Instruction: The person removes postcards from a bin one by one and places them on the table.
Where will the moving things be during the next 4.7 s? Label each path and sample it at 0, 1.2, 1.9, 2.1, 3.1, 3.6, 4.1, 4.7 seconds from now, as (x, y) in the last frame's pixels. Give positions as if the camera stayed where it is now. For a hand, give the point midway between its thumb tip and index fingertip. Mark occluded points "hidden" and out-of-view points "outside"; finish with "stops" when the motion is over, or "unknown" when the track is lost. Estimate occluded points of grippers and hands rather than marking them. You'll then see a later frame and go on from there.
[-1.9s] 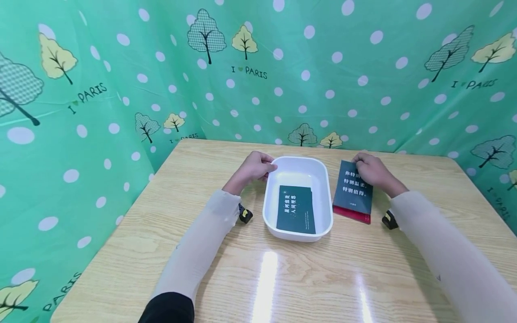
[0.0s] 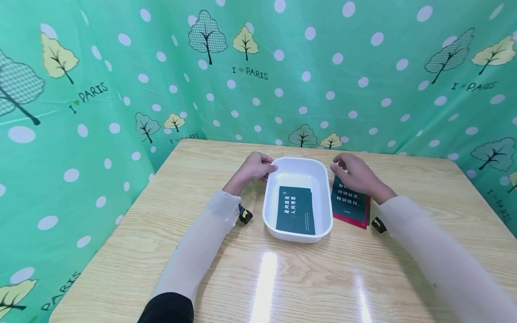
dark green postcard with two lines of white text and a star: (296, 210) (296, 210) (296, 211) (295, 210) (297, 188) (305, 173) (331, 150) (360, 156)
right hand: (331, 164) (291, 189) (292, 196) (293, 198) (299, 169) (314, 149) (351, 128) (383, 131)

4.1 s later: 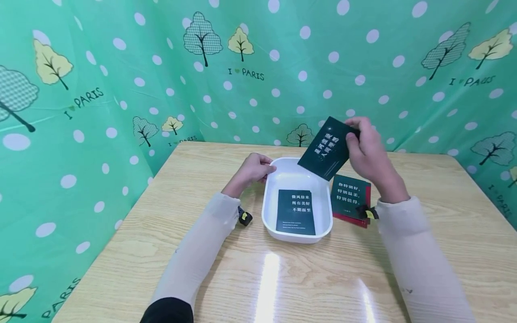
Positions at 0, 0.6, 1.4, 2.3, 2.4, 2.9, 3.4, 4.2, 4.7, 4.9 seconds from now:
dark green postcard with two lines of white text and a star: (328, 149) (357, 155) (350, 191) (349, 196) (349, 196) (348, 197) (349, 197) (349, 191) stops
right hand: (347, 126) (380, 129) (353, 165) (350, 177) (351, 178) (351, 180) (350, 180) (324, 162) (295, 177) (291, 184)

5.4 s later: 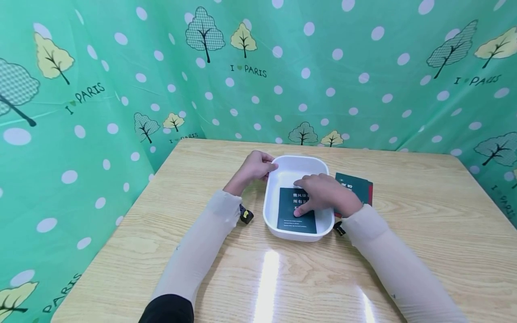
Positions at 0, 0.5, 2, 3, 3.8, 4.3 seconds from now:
dark green postcard with three text lines and small print: (296, 210) (297, 209) (300, 203) (334, 154) (361, 165) (355, 186)
right hand: (291, 200) (292, 200) (293, 177) (352, 128) (377, 137) (353, 161)

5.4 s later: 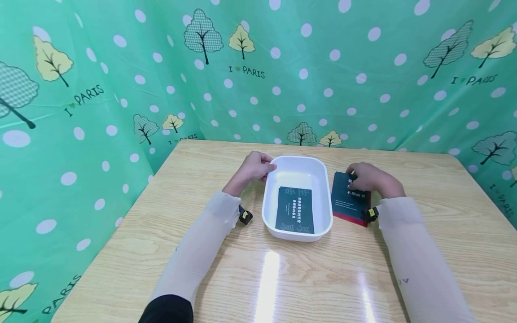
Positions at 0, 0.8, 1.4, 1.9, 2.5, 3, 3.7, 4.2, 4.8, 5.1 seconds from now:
dark green postcard with ornate corners: (294, 210) (294, 210) (294, 210) (294, 210) (294, 210) (295, 208) (294, 205) (296, 198) (307, 178) (319, 169)
right hand: (345, 180) (345, 176) (320, 159) (296, 175) (289, 196) (290, 199) (289, 191) (293, 172) (311, 152) (329, 140)

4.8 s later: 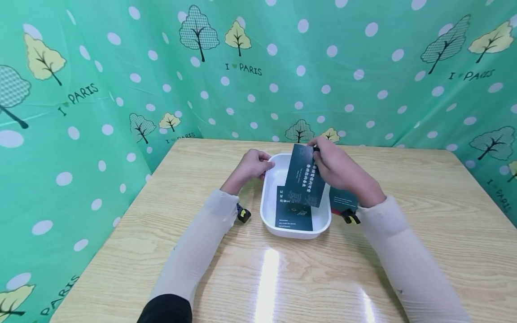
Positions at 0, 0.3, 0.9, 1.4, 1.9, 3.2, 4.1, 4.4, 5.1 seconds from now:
dark green postcard with ornate corners: (305, 176) (317, 166) (344, 158) (357, 164) (351, 179) (350, 190) stops
right hand: (309, 149) (326, 137) (357, 129) (372, 136) (358, 153) (341, 175) (341, 178) (339, 172) (328, 158)

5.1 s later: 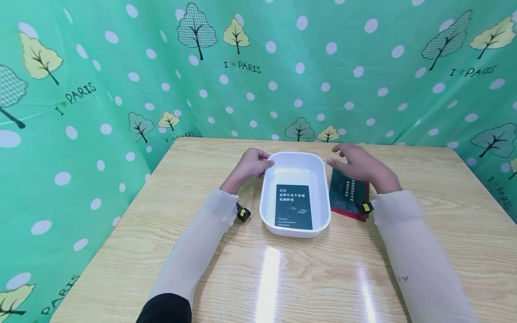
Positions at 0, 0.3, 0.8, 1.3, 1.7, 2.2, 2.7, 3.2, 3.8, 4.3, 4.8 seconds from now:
dark green postcard with planet drawings: (293, 207) (293, 207) (293, 207) (293, 207) (293, 206) (293, 206) (294, 203) (293, 201) (298, 186) (312, 167) (336, 150)
right hand: (328, 156) (316, 160) (295, 177) (287, 189) (287, 196) (287, 199) (288, 195) (289, 179) (297, 160) (319, 138) (353, 121)

